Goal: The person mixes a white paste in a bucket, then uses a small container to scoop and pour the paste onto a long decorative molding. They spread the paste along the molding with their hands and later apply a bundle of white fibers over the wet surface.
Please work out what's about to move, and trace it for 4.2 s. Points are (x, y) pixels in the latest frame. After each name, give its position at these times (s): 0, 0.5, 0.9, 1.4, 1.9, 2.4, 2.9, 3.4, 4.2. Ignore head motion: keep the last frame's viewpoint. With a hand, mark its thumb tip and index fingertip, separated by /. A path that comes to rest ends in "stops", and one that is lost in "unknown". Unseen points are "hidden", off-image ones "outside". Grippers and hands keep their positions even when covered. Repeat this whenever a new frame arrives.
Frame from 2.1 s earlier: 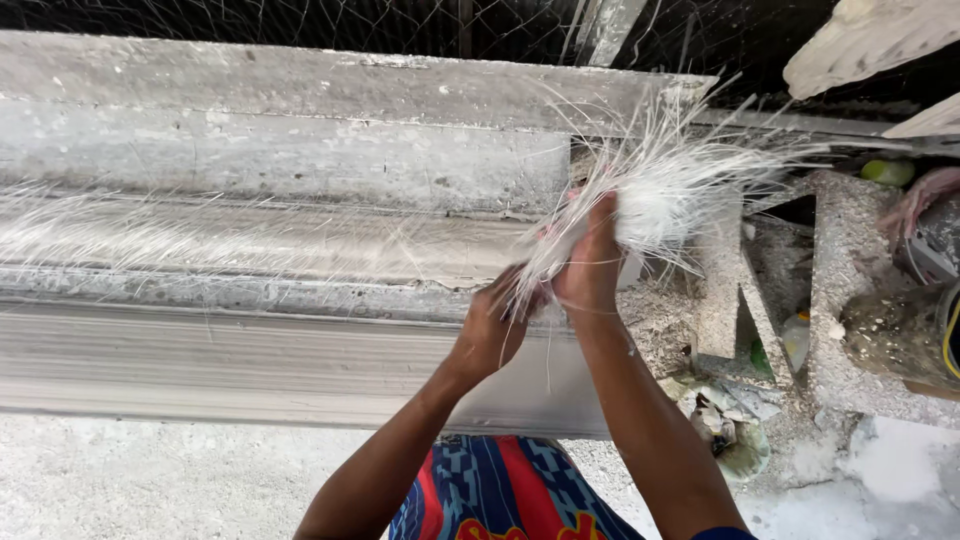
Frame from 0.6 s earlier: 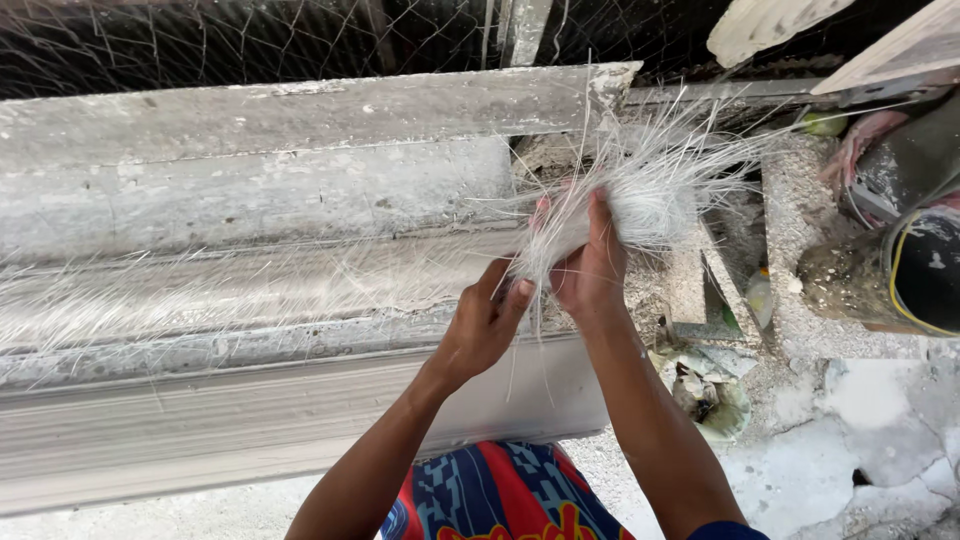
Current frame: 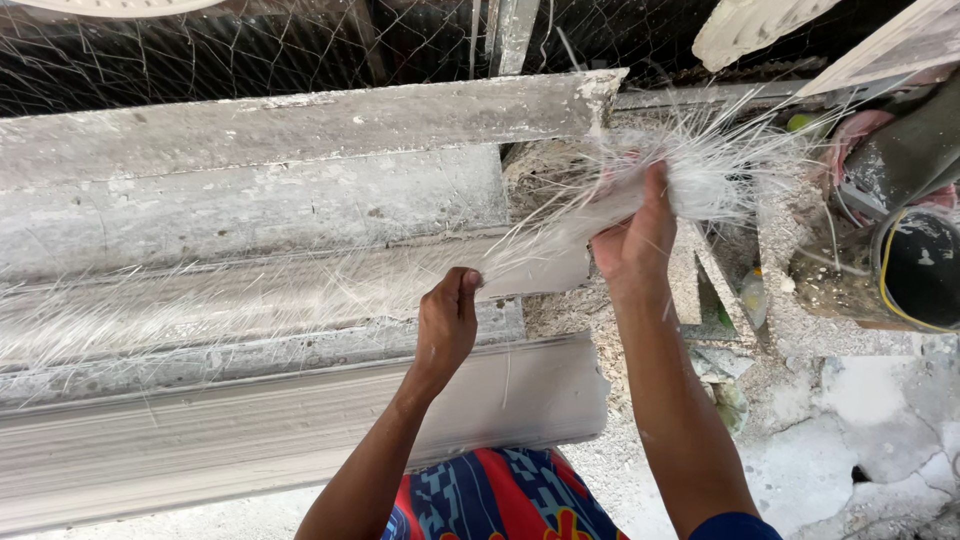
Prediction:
bundle of white fibers: (660, 187) (766, 180) (776, 228) (840, 284) (803, 278) outside (668, 238) (831, 189) (781, 223)
left hand: (476, 271)/(479, 282) (436, 276)/(424, 274) (640, 250)/(641, 246) (680, 263)/(677, 269) (665, 267)/(658, 262) (646, 227)/(619, 202) (572, 294)/(579, 275) (515, 263)/(506, 274) (556, 251)/(553, 256)
right hand: (656, 169)/(638, 155) (769, 160)/(751, 150) (783, 214)/(757, 192) (857, 274)/(837, 255) (815, 270)/(788, 247) outside (642, 235)/(632, 222) (859, 156)/(838, 147) (817, 189)/(795, 173)

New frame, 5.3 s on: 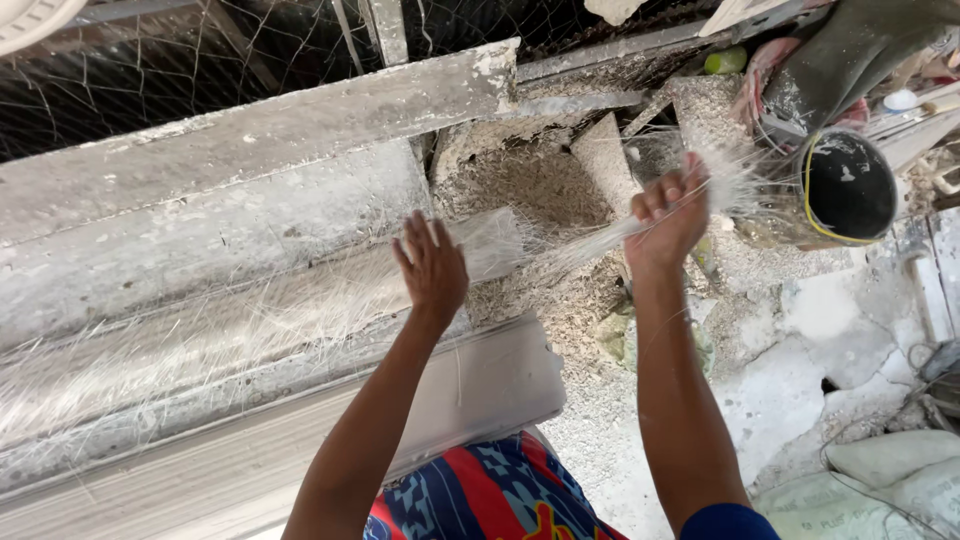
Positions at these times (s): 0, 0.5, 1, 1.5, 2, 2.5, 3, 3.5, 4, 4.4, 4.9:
bundle of white fibers: (682, 198) (637, 166) (525, 184) (272, 298) outside outside outside outside hidden hidden hidden
left hand: (467, 240)/(445, 218) (376, 297)/(377, 299) (193, 330)/(192, 325) outside outside outside outside outside outside outside outside
right hand: (696, 171)/(679, 150) (651, 126)/(641, 96) (529, 154)/(508, 135) (259, 262)/(257, 247) outside outside outside outside outside outside outside

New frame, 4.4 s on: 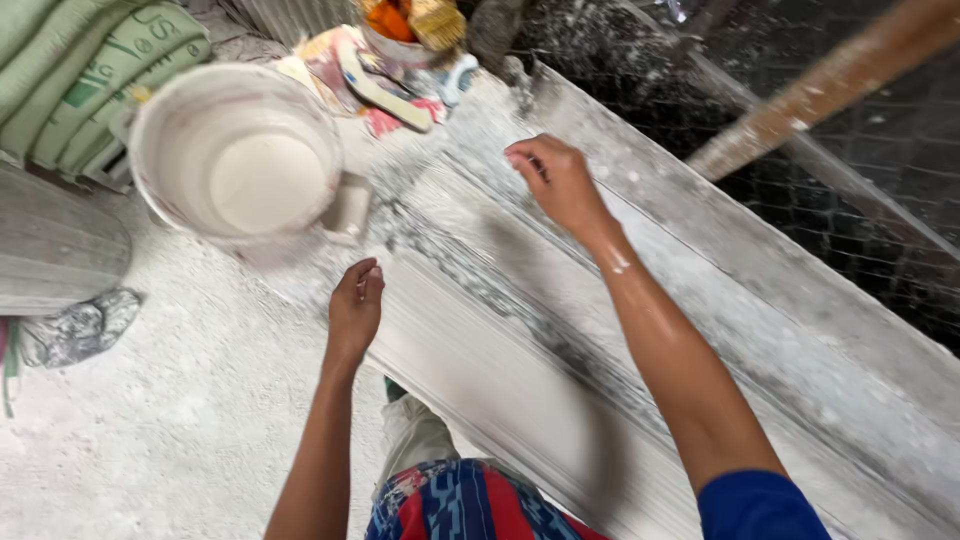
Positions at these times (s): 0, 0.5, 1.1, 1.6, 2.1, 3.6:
small rectangular plastic scoop container: (346, 207) (346, 207) (405, 224) (285, 140) (290, 190) (445, 178)
left hand: (379, 273)/(373, 261) (366, 247)/(371, 253) (365, 243)/(359, 214) (250, 152)/(253, 131) (280, 228)/(288, 191) (412, 180)/(426, 167)
right hand: (515, 170)/(512, 163) (501, 181)/(495, 169) (522, 212)/(521, 200) (490, 217)/(485, 207) (500, 238)/(494, 231) (598, 338)/(594, 330)

